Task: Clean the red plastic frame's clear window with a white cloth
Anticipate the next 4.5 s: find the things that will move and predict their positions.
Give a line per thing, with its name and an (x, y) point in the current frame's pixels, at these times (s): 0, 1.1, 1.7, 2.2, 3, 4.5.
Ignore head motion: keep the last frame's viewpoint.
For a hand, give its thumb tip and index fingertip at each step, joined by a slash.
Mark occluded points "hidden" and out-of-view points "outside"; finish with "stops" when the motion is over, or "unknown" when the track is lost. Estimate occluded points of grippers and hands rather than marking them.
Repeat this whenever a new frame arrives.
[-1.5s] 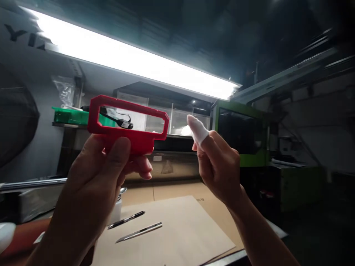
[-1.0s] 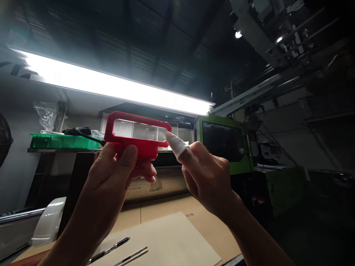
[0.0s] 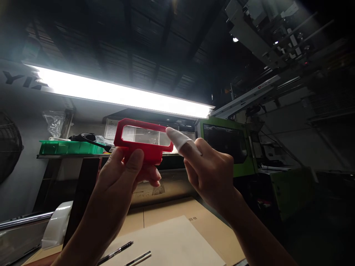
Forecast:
red plastic frame with clear window: (143, 140) (150, 145) (150, 147) (151, 149) (150, 151) (146, 155)
white cloth: (181, 141) (187, 183) (187, 182) (183, 184) (183, 188) (178, 190)
left hand: (145, 150)/(149, 150) (148, 153)/(151, 155) (147, 155)/(151, 159) (149, 157)/(154, 164) (148, 158)/(153, 164) (145, 164)/(151, 167)
right hand: (187, 150)/(167, 134) (180, 155)/(174, 155) (177, 154)/(179, 159) (179, 156)/(182, 164) (179, 160)/(179, 163) (177, 163)/(176, 165)

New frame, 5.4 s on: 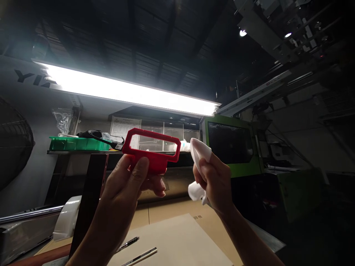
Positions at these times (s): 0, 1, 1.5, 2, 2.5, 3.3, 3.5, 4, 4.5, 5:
red plastic frame with clear window: (151, 149) (155, 148) (154, 148) (152, 150) (160, 151) (161, 154) (161, 154) (148, 171) (74, 239) outside
white cloth: (199, 164) (175, 155) (157, 162) (193, 152) (192, 190) (190, 192) (189, 194) (191, 199) (139, 265) outside
roll of clear protective film: (68, 217) (68, 217) (68, 217) (68, 217) (68, 217) (68, 217) (68, 217) (68, 217) (68, 217) (42, 224)
left hand: (150, 158)/(155, 166) (156, 158)/(158, 163) (153, 159)/(153, 164) (150, 158)/(156, 164) (156, 160)/(163, 165) (158, 162)/(161, 166) (156, 162)/(158, 171) (143, 180)/(144, 183) unknown
right hand: (201, 162)/(189, 145) (183, 168)/(166, 153) (166, 173)/(154, 165) (198, 164)/(182, 143) (187, 158)/(186, 165) (185, 160)/(186, 170) (187, 160)/(185, 165) (192, 165)/(191, 185) (104, 249)/(105, 246) (64, 240)/(69, 243)

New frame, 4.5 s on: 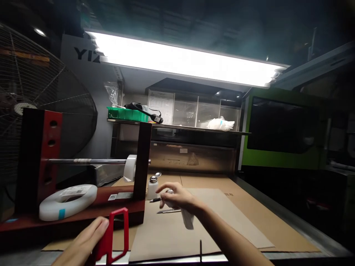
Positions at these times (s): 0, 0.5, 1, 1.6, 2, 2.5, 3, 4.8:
red plastic frame with clear window: (142, 183) (107, 205) (120, 199) (124, 198) (124, 198) (124, 198) (123, 199) (115, 206)
white cloth: (186, 214) (145, 203) (140, 229) (146, 236) (149, 237) (167, 215) hidden hidden
slim metal blade tool: (169, 211) (169, 211) (169, 211) (169, 211) (169, 211) (169, 211) (169, 211) (157, 192)
right hand: (159, 195)/(158, 193) (129, 181)/(132, 184) (125, 203)/(131, 204) (128, 212)/(133, 214) (129, 213)/(133, 216) (140, 221)/(125, 206) (175, 212)/(174, 208) (162, 194)/(159, 195)

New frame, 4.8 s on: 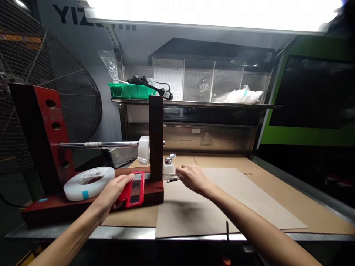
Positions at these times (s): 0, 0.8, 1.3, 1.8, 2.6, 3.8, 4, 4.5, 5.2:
red plastic frame with clear window: (133, 189) (148, 191) (129, 182) (130, 180) (141, 179) (141, 180) (141, 180) (138, 180) (137, 181)
white cloth: hidden (188, 203) (170, 189) (163, 191) (170, 219) (183, 182) (182, 183) (216, 200) (188, 168)
slim metal blade tool: (175, 174) (187, 182) (203, 193) (203, 193) (203, 193) (203, 193) (203, 193) (203, 193) (177, 164)
left hand: (137, 172)/(135, 182) (137, 182)/(139, 175) (123, 176)/(122, 173) (124, 172)/(124, 170) (144, 170)/(133, 169) (132, 168)/(134, 169) (132, 168)/(134, 171) (139, 169)/(133, 173) (145, 167)/(131, 174)
right hand: (180, 175)/(176, 176) (157, 197)/(158, 197) (147, 166)/(151, 171) (145, 166)/(149, 170) (146, 195)/(150, 197) (150, 186)/(141, 166) (151, 187)/(142, 167) (191, 186)/(191, 189) (182, 170)/(180, 169)

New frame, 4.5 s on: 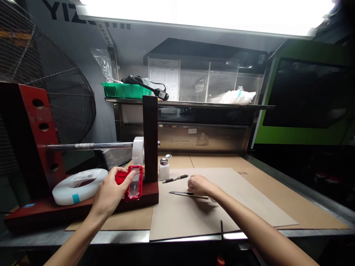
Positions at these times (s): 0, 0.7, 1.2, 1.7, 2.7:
red plastic frame with clear window: (133, 183) (132, 183) (130, 185) (129, 185) outside
white cloth: (212, 200) (184, 169) hidden hidden outside
slim metal blade tool: (189, 194) (170, 166) (150, 164) (149, 166) (198, 205)
left hand: (134, 171)/(128, 175) (139, 169)/(125, 177) (138, 169)/(124, 177) (136, 171)/(121, 180) outside
right hand: (187, 187)/(187, 190) (178, 172)/(176, 170) (162, 163)/(162, 166) (169, 167)/(163, 171) outside

